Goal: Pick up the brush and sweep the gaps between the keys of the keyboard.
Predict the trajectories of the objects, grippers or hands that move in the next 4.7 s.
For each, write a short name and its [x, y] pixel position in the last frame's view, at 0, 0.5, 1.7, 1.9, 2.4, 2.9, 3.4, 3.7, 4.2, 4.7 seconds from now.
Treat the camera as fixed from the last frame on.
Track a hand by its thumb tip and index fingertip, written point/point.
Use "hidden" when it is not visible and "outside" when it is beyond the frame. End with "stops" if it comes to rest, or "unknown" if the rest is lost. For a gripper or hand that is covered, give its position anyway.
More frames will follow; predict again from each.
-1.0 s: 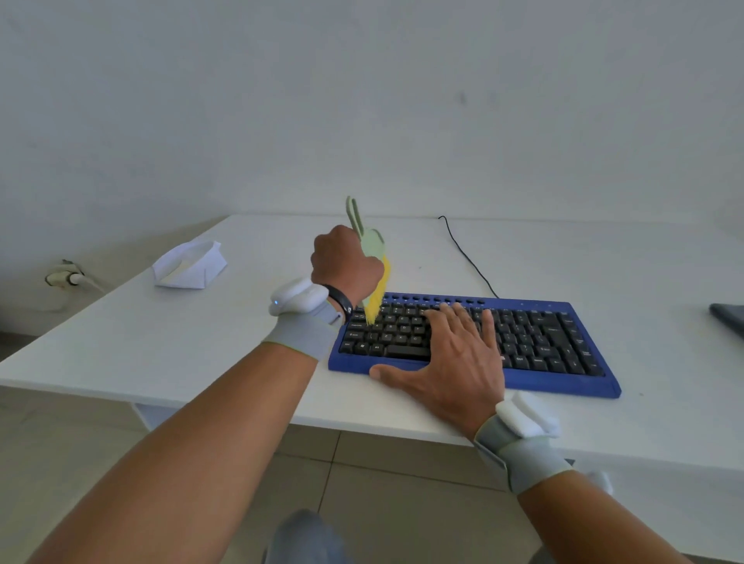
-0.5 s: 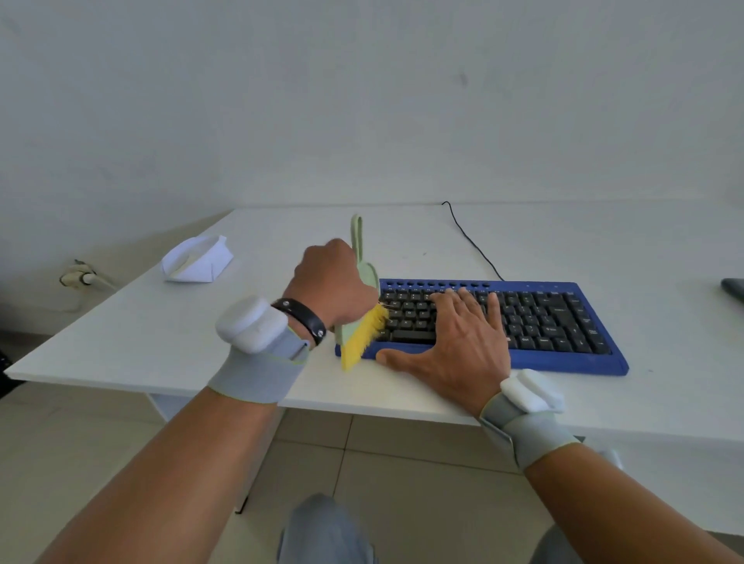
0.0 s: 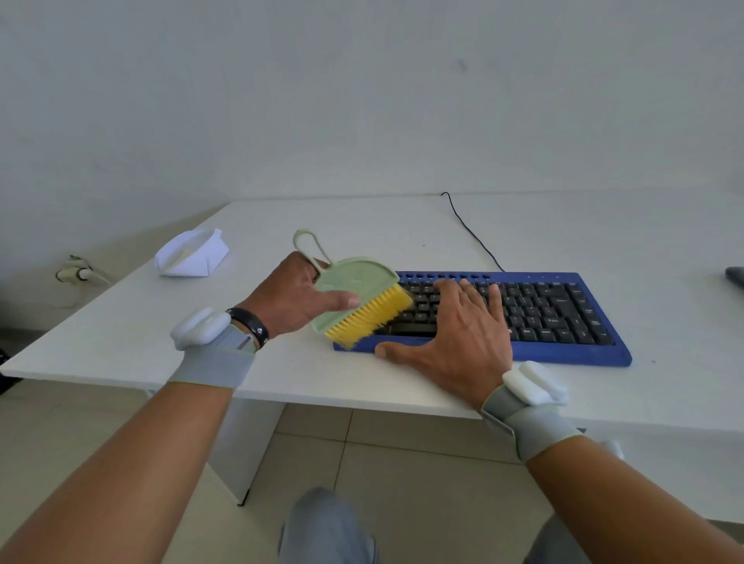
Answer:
green hand brush with yellow bristles: [358, 291] [365, 291] [376, 244] [434, 234] [609, 218] outside outside [717, 323] [709, 334] [714, 337]
left hand: [359, 299]/[356, 287] [361, 301]/[361, 290] [355, 228]/[358, 230] [420, 222]/[419, 217] [604, 231]/[583, 225] [683, 229]/[677, 229] [693, 302]/[688, 319] [655, 309]/[642, 314] [648, 327]/[635, 315] [638, 319]/[654, 310]
right hand: [377, 346]/[438, 282] [377, 345]/[440, 278] [431, 281]/[457, 266] [506, 234]/[499, 246] [624, 247]/[628, 248] outside outside outside outside outside

